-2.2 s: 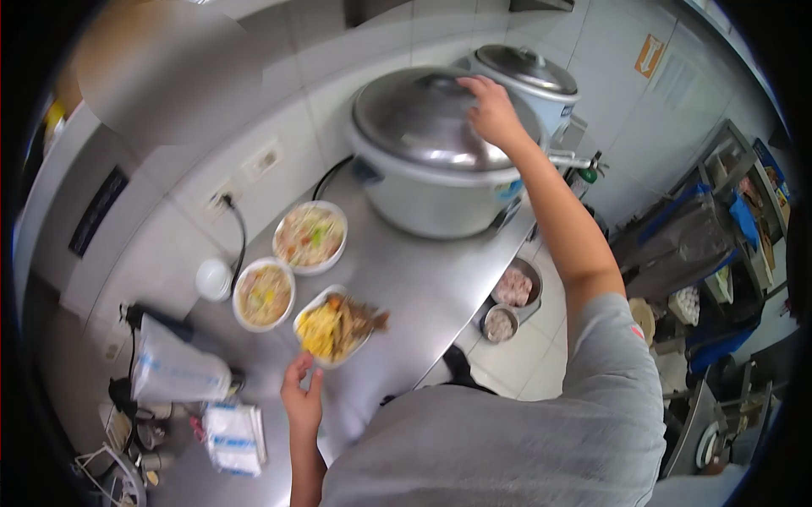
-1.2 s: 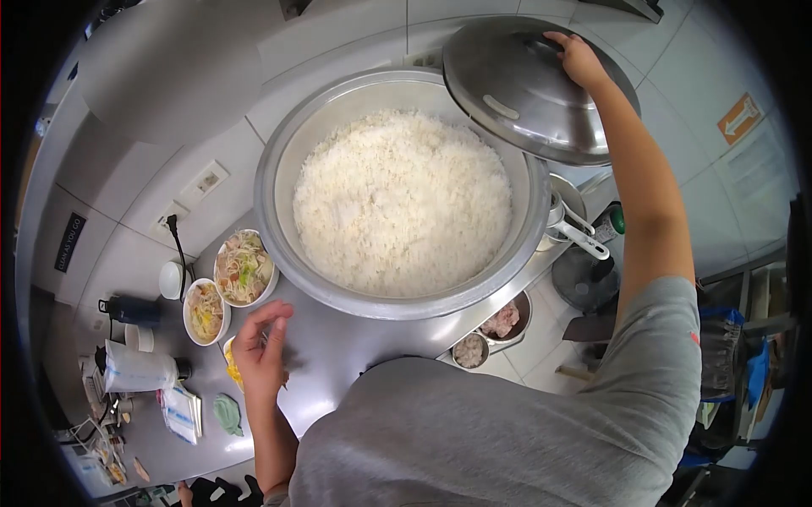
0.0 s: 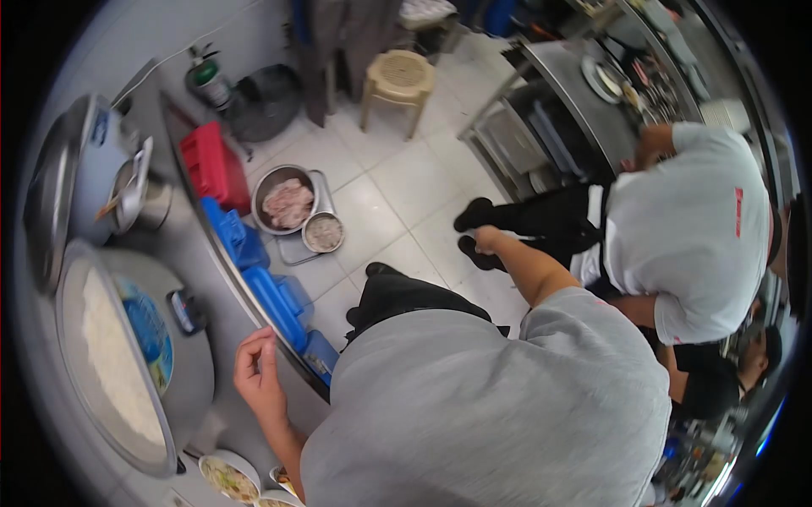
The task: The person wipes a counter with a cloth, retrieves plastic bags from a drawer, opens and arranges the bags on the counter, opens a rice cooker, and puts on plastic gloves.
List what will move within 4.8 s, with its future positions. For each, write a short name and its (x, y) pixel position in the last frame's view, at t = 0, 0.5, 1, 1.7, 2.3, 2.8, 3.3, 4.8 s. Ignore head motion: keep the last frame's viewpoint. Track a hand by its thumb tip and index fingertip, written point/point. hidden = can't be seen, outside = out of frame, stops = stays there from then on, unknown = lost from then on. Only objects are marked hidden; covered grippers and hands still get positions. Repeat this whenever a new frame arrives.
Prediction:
gray plastic tub: (553, 137) (553, 137) (549, 131) (525, 140) (465, 170) (358, 180) (325, 272) (344, 480)
white dish of egg and fried fish: (284, 480) (284, 480) (284, 480) (284, 480) (284, 480) (284, 480) (325, 491) outside
clear plastic glove: hidden hidden hidden hidden hidden (398, 215) (398, 215) (320, 425)
left hand: (266, 343)/(271, 344) (374, 246)/(369, 246) (374, 256)/(372, 261) (351, 338)/(351, 337) (355, 389)/(349, 383) (343, 459)/(335, 455) (346, 488)/(342, 484) (346, 472)/(331, 482)
right hand: (480, 252)/(482, 245) (533, 145)/(529, 153) (571, 143)/(562, 141) (515, 160)/(506, 164) (485, 237)/(478, 234) (474, 241)/(465, 231) (460, 216)/(441, 211) (327, 481)/(324, 483)

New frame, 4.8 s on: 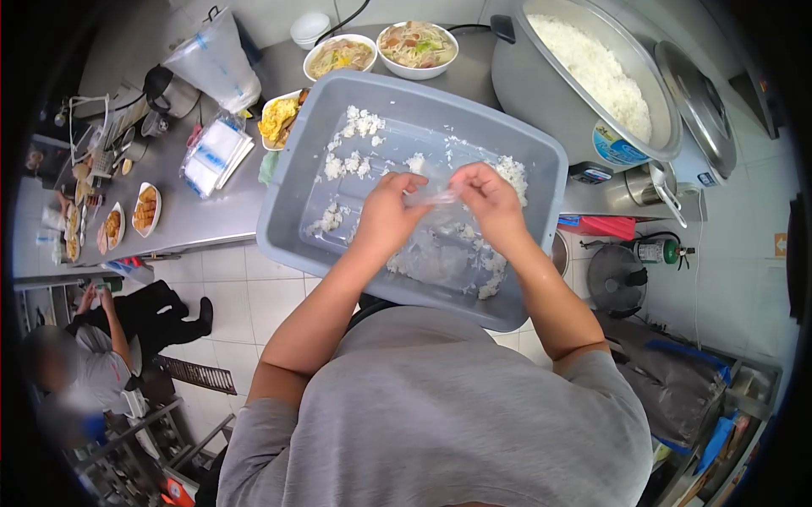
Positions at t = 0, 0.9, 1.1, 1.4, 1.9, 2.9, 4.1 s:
gray plastic tub: (412, 196) (412, 196) (412, 196) (412, 196) (412, 196) (412, 196) (397, 179)
clear plastic glove: (434, 196) (414, 207) (430, 208) (427, 216) (478, 226) (463, 174) (389, 239)
left hand: (434, 209)/(422, 177) (400, 192)/(409, 199) (411, 201)/(415, 202) (403, 181)/(418, 188) (499, 200)/(491, 192) (471, 237)/(466, 229) (282, 163)/(271, 151)
right hand: (456, 189)/(455, 184) (430, 227)/(436, 206) (439, 214)/(447, 204) (450, 211)/(432, 196) (420, 202)/(405, 195) (486, 135)/(443, 130) (357, 246)/(360, 239)

